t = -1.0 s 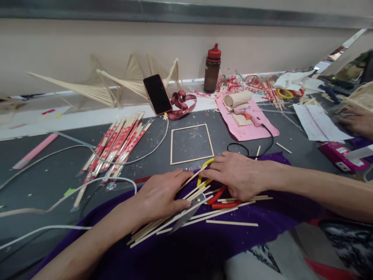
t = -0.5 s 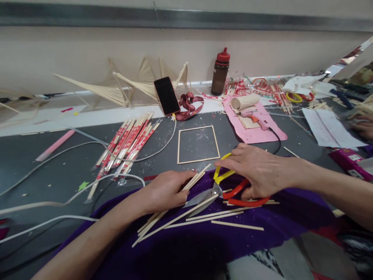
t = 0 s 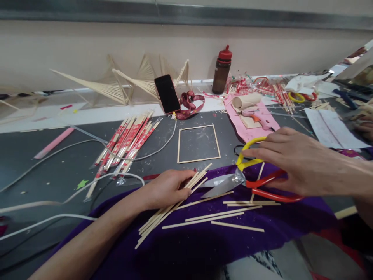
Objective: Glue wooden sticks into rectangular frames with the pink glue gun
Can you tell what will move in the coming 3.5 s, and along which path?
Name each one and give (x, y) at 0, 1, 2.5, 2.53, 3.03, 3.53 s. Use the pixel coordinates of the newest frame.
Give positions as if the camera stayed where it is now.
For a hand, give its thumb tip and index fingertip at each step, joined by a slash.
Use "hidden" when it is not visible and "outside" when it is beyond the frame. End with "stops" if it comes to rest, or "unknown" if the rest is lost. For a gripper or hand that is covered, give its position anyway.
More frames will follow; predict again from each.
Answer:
scissors with red and yellow handles: (240, 178) (242, 119) (241, 129) stops
short wooden stick: (196, 127) (207, 124) stops
left hand: (192, 190)/(199, 186) (201, 125)/(197, 127) (198, 122)/(195, 125) stops
right hand: (269, 181)/(250, 159) (242, 132)/(235, 115) (243, 140)/(237, 126) (243, 140)/(237, 126) (244, 135)/(236, 125) (242, 136)/(236, 126)

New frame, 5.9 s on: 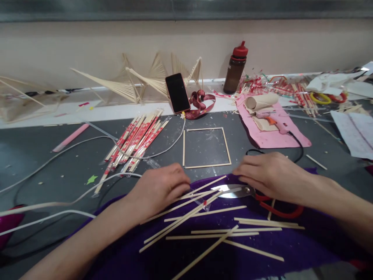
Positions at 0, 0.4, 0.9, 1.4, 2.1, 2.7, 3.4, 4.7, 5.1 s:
short wooden stick: (207, 166) (194, 168) (195, 169) (196, 168) (196, 169) (196, 170) (197, 171) (212, 166) (212, 166)
short wooden stick: (205, 129) (205, 129) (205, 129) (205, 129) (205, 129) (205, 129) (205, 129) (197, 131) (197, 131)
left hand: (188, 185)/(190, 187) (183, 160)/(188, 161) (186, 161)/(189, 163) (186, 165)/(189, 164) (187, 168)/(184, 172) (188, 169)/(184, 173) (168, 150)/(168, 151) (193, 132)/(188, 133) (191, 131)/(189, 134)
right hand: (243, 176)/(236, 177) (200, 167)/(200, 168) (202, 167)/(203, 169) (205, 165)/(205, 167) (204, 167)/(203, 168) (204, 168)/(204, 169) (204, 170)/(204, 171) (209, 128)/(206, 129) (208, 128)/(205, 129)

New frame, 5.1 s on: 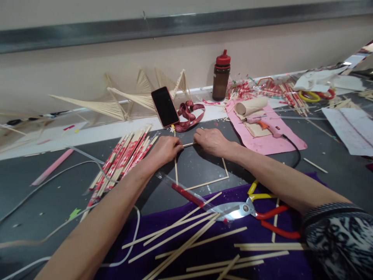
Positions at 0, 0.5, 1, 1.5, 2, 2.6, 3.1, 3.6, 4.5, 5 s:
red and clear plastic wrapper: (189, 196) (189, 196) (189, 196) (189, 196) (189, 196) (201, 184) (193, 173) (194, 168) (199, 150) (202, 153)
short wooden stick: (189, 145) (190, 145) (193, 145) (199, 142) stops
left hand: (183, 146)/(181, 149) (179, 148)/(181, 152) (185, 135)/(185, 138) (211, 115)/(208, 118) (219, 98)/(221, 94) (192, 175)/(204, 173) (189, 178)/(191, 178) (178, 186)/(184, 187) (204, 168)/(206, 166) (208, 169)/(207, 167)
right hand: (200, 141)/(198, 141) (201, 142)/(198, 142) (201, 141)/(199, 141) (221, 108)/(216, 108) (238, 95)/(231, 98) (231, 102)/(226, 106) (224, 112)/(219, 115) (193, 182)/(201, 184) (198, 155)/(195, 154) (198, 158)/(207, 161)

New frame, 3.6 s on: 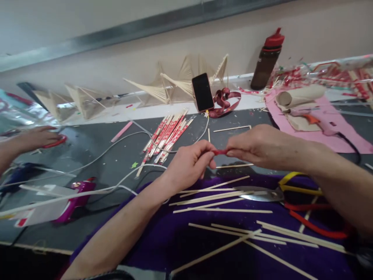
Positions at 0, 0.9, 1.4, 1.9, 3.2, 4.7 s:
red and clear plastic wrapper: (220, 152) (229, 134) (233, 137) (227, 132) (224, 130) (231, 122)
left hand: (215, 154)/(218, 158) (241, 142)/(241, 142) (244, 144)/(242, 144) (234, 136)/(231, 131) (231, 129)/(227, 128) (234, 130)/(231, 131)
right hand: (229, 153)/(233, 158) (237, 129)/(234, 129) (237, 132)/(243, 138) (236, 133)/(241, 138) (234, 126)/(232, 126) (246, 109)/(242, 111)

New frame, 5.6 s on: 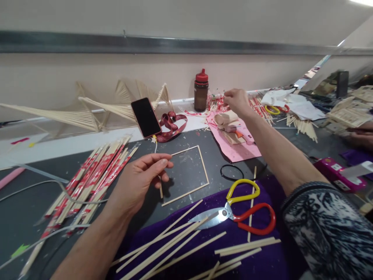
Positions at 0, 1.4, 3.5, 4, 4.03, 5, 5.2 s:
pink glue gun: (243, 133) (255, 130) (252, 91) (254, 94) (252, 95) (180, 148) (181, 147)
short wooden stick: (161, 187) (161, 187) (161, 187) (161, 187) (161, 187) (161, 187) (159, 179)
left hand: (169, 162)/(170, 159) (177, 166)/(177, 165) unknown

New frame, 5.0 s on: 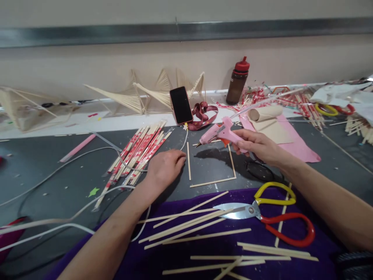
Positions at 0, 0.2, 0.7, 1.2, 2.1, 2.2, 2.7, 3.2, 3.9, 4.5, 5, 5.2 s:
pink glue gun: (221, 132) (222, 131) (221, 133) (219, 134) (216, 134) (216, 134) (215, 136) (213, 140) (213, 139) (214, 139) (215, 136) (216, 134)
short wooden stick: (189, 161) (189, 161) (184, 157) (182, 159) (180, 167) stops
left hand: (185, 157)/(186, 157) (190, 154)/(183, 157) (179, 159)/(178, 163) (178, 161)/(175, 164) (183, 163)/(182, 167) (184, 163)/(183, 165) (184, 163)/(187, 159) stops
right hand: (237, 144)/(228, 138) (235, 143)/(227, 137) (234, 144)/(226, 138) (232, 146)/(224, 140) (230, 148)/(223, 139) (230, 148)/(223, 139) (229, 150)/(222, 139) (228, 154)/(220, 142) (228, 153)/(219, 141) (227, 153)/(220, 141) (229, 150)/(223, 140) (229, 149)/(222, 138)

